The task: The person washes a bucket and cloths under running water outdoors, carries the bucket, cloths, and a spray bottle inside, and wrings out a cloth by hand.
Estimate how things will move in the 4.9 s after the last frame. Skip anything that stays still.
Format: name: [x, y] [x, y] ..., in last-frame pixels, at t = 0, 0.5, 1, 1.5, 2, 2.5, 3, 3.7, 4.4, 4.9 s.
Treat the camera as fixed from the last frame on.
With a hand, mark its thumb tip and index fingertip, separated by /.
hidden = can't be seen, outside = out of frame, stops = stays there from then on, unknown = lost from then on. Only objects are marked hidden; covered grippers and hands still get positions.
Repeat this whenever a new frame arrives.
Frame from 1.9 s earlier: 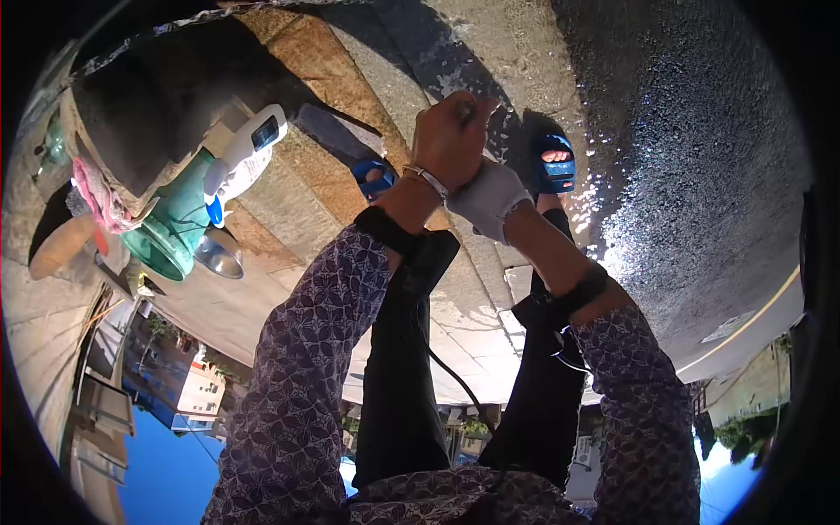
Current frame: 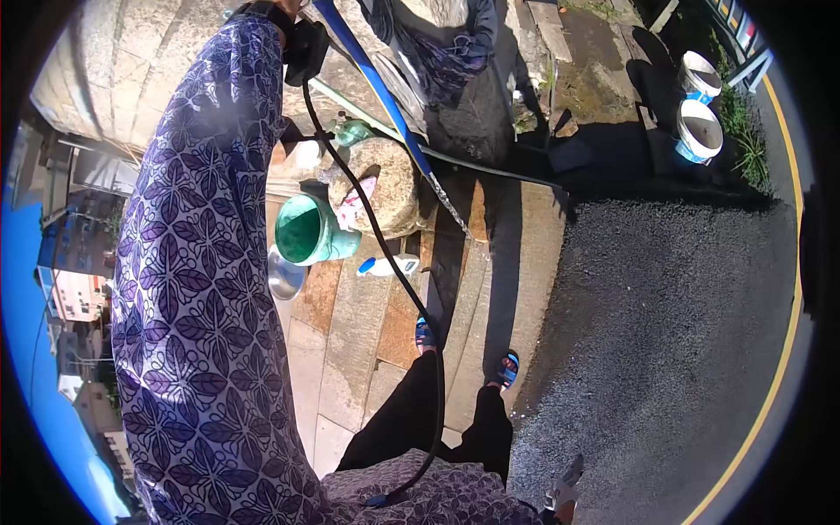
grey wet cloth: hidden hidden [566, 460] [568, 461] [580, 420] [588, 371] [443, 313] [515, 337] [475, 346] [455, 350]

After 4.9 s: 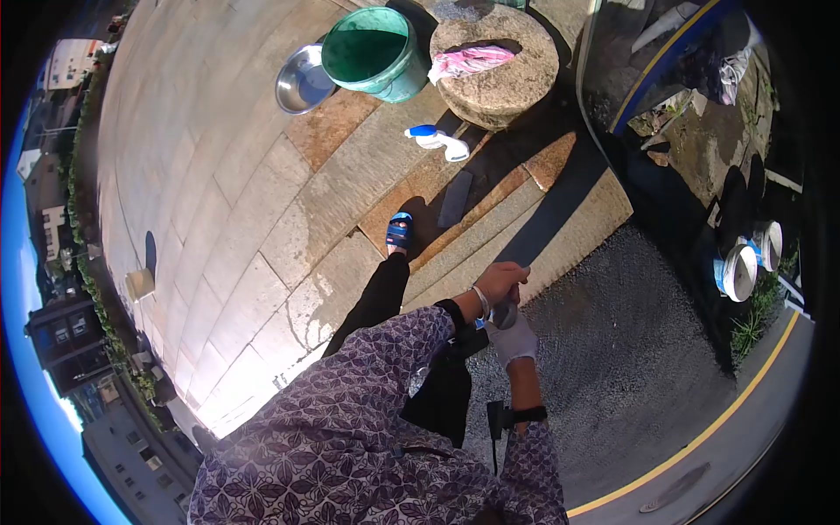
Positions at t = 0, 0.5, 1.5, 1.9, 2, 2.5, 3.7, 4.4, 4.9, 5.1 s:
stainless steel basin: [304, 80] [304, 80] [304, 80] [304, 80] [304, 80] [304, 80] [304, 80] [269, 67] [275, 18] outside
white spray bottle with blue top: [427, 135] [427, 135] [400, 157] [358, 160] [346, 152] [315, 135] [269, 142] [231, 211] [209, 213] [203, 196]
white spray bottle with dark label: [454, 148] [454, 148] [420, 184] [380, 183] [370, 169] [342, 137] [288, 140] [248, 209] [225, 209] [216, 195]
grey wet cloth: [504, 312] [393, 196] [372, 179] [324, 179] [311, 175] [286, 155] hidden hidden hidden hidden
left hand: [528, 266]/[523, 280] [417, 157]/[415, 162] [403, 156]/[408, 148] [359, 177]/[369, 161] [347, 172]/[357, 152] [318, 146]/[322, 128] [269, 143]/[268, 137] [234, 205]/[233, 207] [206, 205]/[208, 208] [199, 189]/[200, 192]
right hand: [486, 322]/[505, 310] [457, 214]/[460, 218] [409, 170]/[409, 169] [364, 180]/[369, 174] [351, 173]/[357, 167] [323, 136]/[329, 125] [324, 94]/[328, 97] [285, 51]/[291, 43] [290, 12]/[297, 13] outside

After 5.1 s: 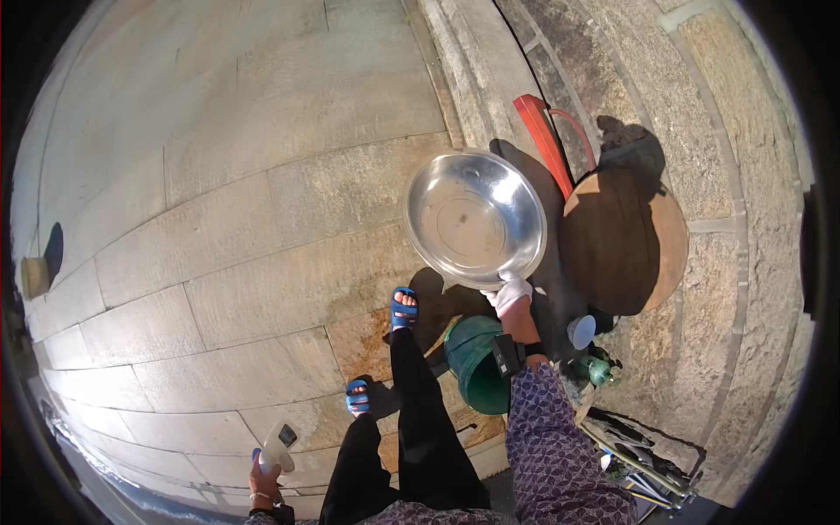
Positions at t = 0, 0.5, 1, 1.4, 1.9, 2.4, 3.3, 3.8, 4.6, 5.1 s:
green plastic bucket: [480, 364] [480, 364] [480, 364] [480, 364] [480, 364] [499, 369] [473, 432] [468, 374] [430, 133] outside
stainless steel basin: [475, 219] [488, 73] hidden hidden hidden [514, 54] stops
white spray bottle with blue top: [273, 461] [283, 410] [275, 347] [258, 290] [269, 262] [300, 262] [255, 260] [185, 246] [146, 95] [162, 40]
white spray bottle with dark label: [277, 446] [271, 386] [270, 322] [266, 269] [277, 243] [310, 244] [266, 235] [198, 218] [159, 80] [173, 36]
grey wet cloth: hidden [273, 456] [255, 387] [225, 319] [233, 281] [264, 271] [210, 289] [140, 274] hidden hidden
left hand: [278, 463]/[260, 447] [263, 412]/[246, 395] [247, 345]/[236, 328] [236, 282]/[233, 262] [249, 252]/[246, 234] [284, 245]/[287, 223] [236, 248]/[230, 225] [167, 223]/[168, 213] [141, 83]/[137, 89] [160, 35]/[155, 47]
right hand: [501, 264]/[499, 262] [498, 101]/[497, 100] [508, 82]/[503, 83] [483, 302]/[484, 300] [480, 401]/[461, 411] [482, 398]/[479, 398] [512, 419]/[513, 434] [519, 379]/[522, 401] [469, 116]/[475, 126] outside

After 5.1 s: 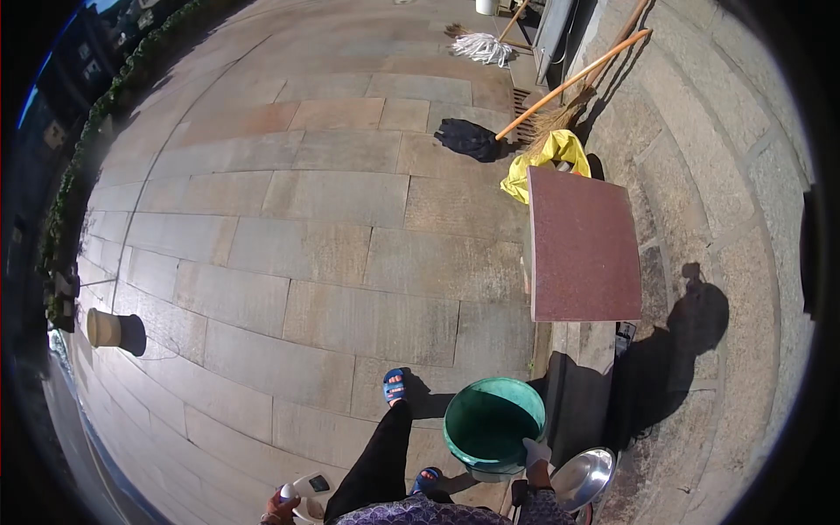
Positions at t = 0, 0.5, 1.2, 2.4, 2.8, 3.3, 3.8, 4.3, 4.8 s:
green plastic bucket: [493, 427] [470, 266] [457, 129] outside outside outside outside outside [562, 0]
white spray bottle with blue top: [306, 509] [270, 339] [280, 140] outside outside outside outside outside outside
white spray bottle with dark label: [308, 487] [270, 318] [291, 136] outside outside outside outside outside outside
left hand: [298, 495]/[290, 483] [261, 335]/[249, 328] [282, 132]/[276, 138] outside outside outside outside outside outside
right hand: [525, 437]/[536, 429] [504, 284]/[519, 284] [485, 132]/[496, 136] [465, 2]/[466, 6] [470, 5]/[471, 9] outside outside/[485, 2] outside/[529, 3] [556, 11]/[554, 11]

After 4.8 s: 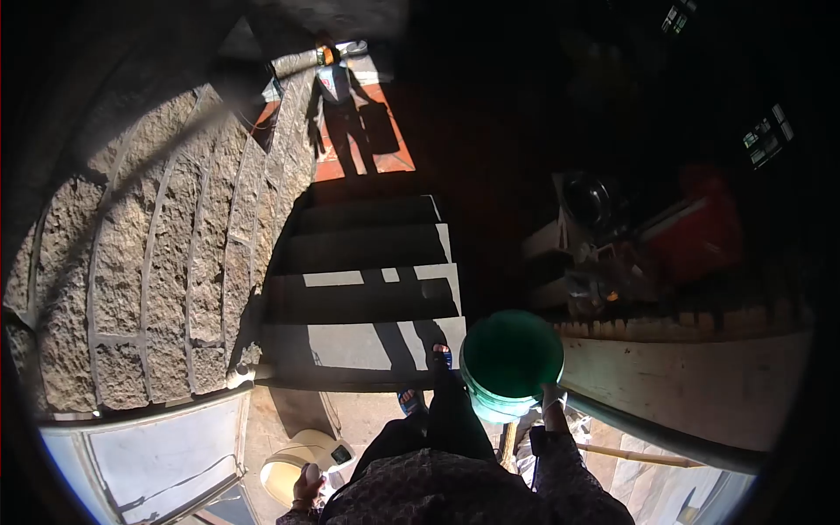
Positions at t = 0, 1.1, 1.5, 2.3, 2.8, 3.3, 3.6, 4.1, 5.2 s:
green plastic bucket: [511, 364] [502, 231] [489, 212] [516, 167] [560, 146] [590, 148] [603, 166] [644, 161] [681, 166]
white spray bottle with blue top: [328, 484] [325, 238] hidden hidden [489, 101] [545, 84] [569, 95] [606, 105] [657, 114]
white spray bottle with dark label: [332, 458] [337, 226] [367, 180] [435, 113] [495, 102] [551, 89] [574, 98] [610, 110] [659, 119]
left hand: [326, 475]/[309, 460] [324, 233]/[319, 226] [359, 177]/[355, 173] [437, 113]/[435, 111] [494, 98]/[490, 98] [550, 87]/[547, 86] [572, 94]/[569, 93] [609, 105]/[607, 105] [659, 116]/[657, 115]
right hand: [539, 375]/[540, 379] [502, 261]/[520, 256] [500, 230]/[499, 235] [523, 182]/[520, 186] [571, 154]/[569, 157] [594, 162]/[592, 164] [599, 180]/[598, 183] [640, 170]/[638, 175] [678, 174]/[675, 174]

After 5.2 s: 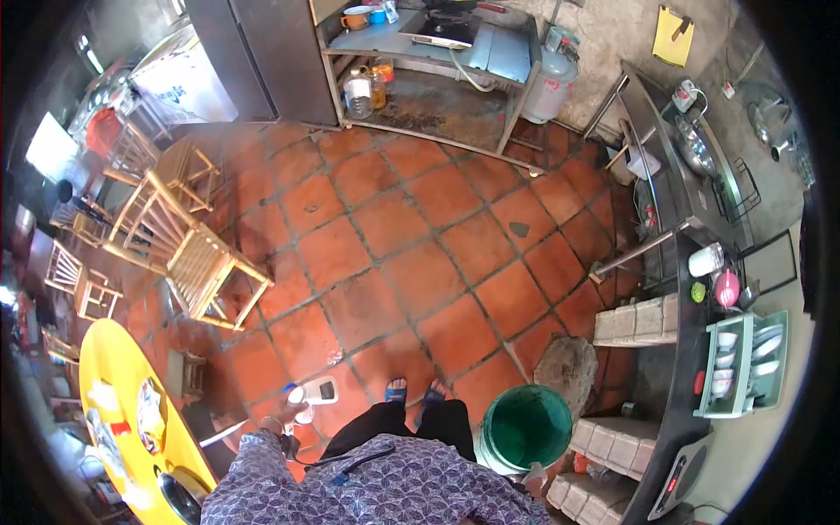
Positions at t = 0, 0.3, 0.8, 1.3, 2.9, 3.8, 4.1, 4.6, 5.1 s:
green plastic bucket: [524, 429] [531, 388] [573, 303] [592, 247] [605, 153] [582, 123] stops
white spray bottle with blue top: [301, 411] [326, 341] [397, 277] [447, 184] [517, 130] [546, 131] [557, 136] [579, 157] [581, 164]
white spray bottle with dark label: [318, 391] [344, 321] [411, 258] [460, 177] [520, 134] [554, 138] [565, 141] [584, 164] [586, 193]
grey wet cloth: hidden hidden hidden hidden [520, 125] hidden hidden [570, 150] hidden
left hand: [307, 402]/[302, 388] [333, 330]/[326, 321] [403, 256]/[391, 251] [456, 175]/[444, 173] [520, 128]/[509, 125] [556, 135]/[549, 132] [565, 142]/[564, 139] [585, 163]/[586, 160] [583, 166]/[584, 167]
right hand: [531, 457]/[523, 459] [549, 413]/[544, 415] [586, 332]/[583, 339] [604, 273]/[604, 279] [611, 175]/[610, 178] [567, 130]/[562, 132] [567, 137]/[565, 143] [583, 167]/[584, 170] [589, 194]/[590, 198]

